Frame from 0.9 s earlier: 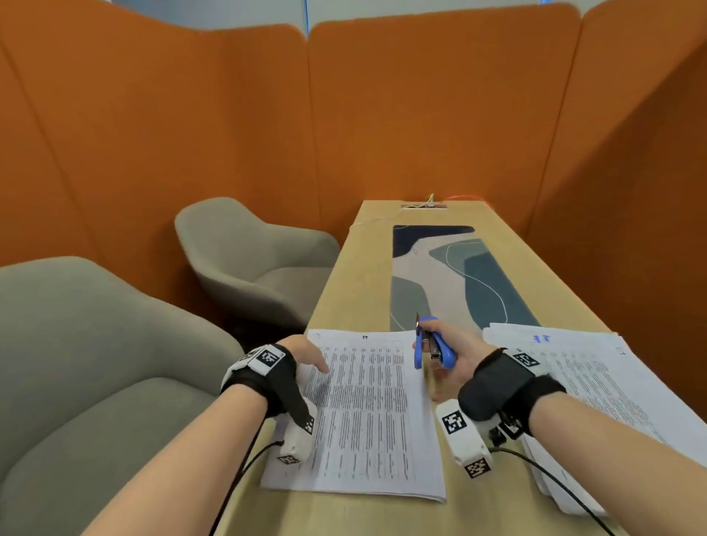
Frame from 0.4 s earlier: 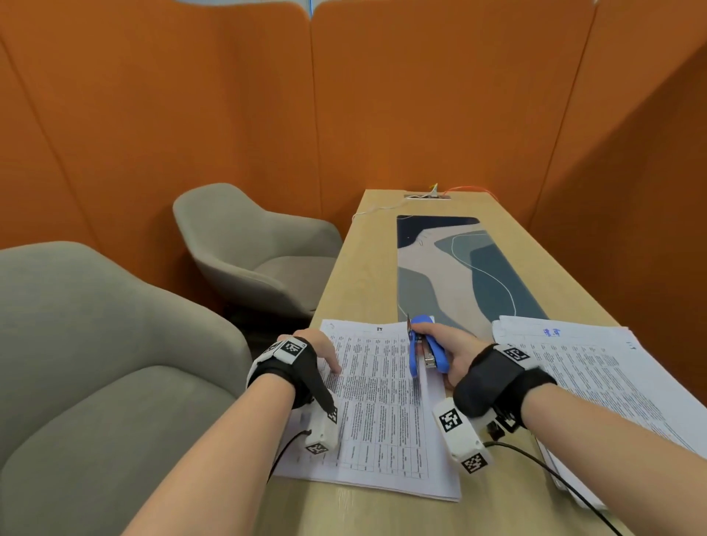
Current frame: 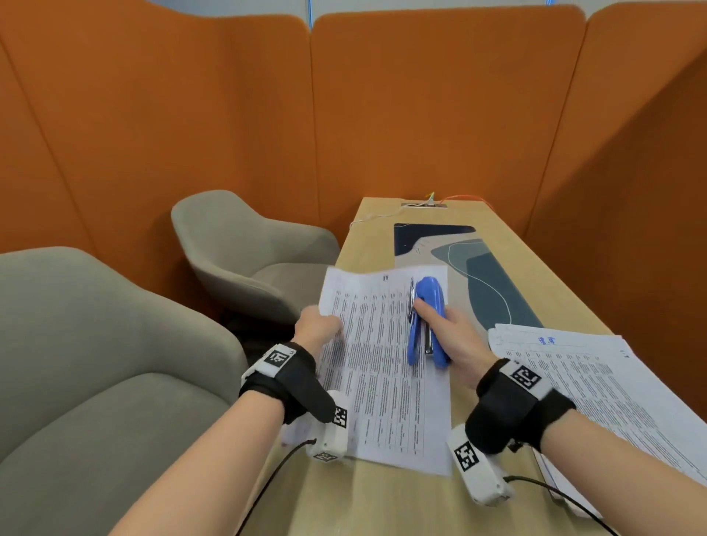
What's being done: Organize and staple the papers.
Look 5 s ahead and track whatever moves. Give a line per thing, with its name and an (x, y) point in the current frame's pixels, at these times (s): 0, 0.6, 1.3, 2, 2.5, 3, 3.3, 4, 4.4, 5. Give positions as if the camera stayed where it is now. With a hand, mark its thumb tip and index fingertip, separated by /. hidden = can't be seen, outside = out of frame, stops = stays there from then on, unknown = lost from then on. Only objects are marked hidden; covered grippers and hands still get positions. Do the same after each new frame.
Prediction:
set of printed sheets: (379, 365) (389, 293) (420, 418) (419, 427) (407, 423) (405, 424) (404, 425) (398, 429) (403, 430) (404, 430)
blue stapler: (429, 320) (440, 286) (473, 365) (427, 270) (376, 308) (392, 280) (376, 284) (367, 295) (367, 290) (366, 287)
left hand: (335, 334)/(332, 322) (336, 261)/(327, 258) (348, 322)/(354, 327) (350, 329)/(352, 331) (345, 325)/(346, 329) (345, 328)/(347, 330) (346, 326)/(343, 325) (358, 317)/(353, 318) (371, 318)/(359, 315) (372, 327)/(359, 318)
right hand: (413, 301)/(409, 315) (422, 275)/(417, 275) (449, 343)/(444, 364) (411, 259)/(417, 262) (351, 303)/(356, 315) (376, 262)/(380, 265) (365, 265)/(374, 266) (343, 250)/(351, 284) (347, 249)/(354, 281) (351, 249)/(357, 280)

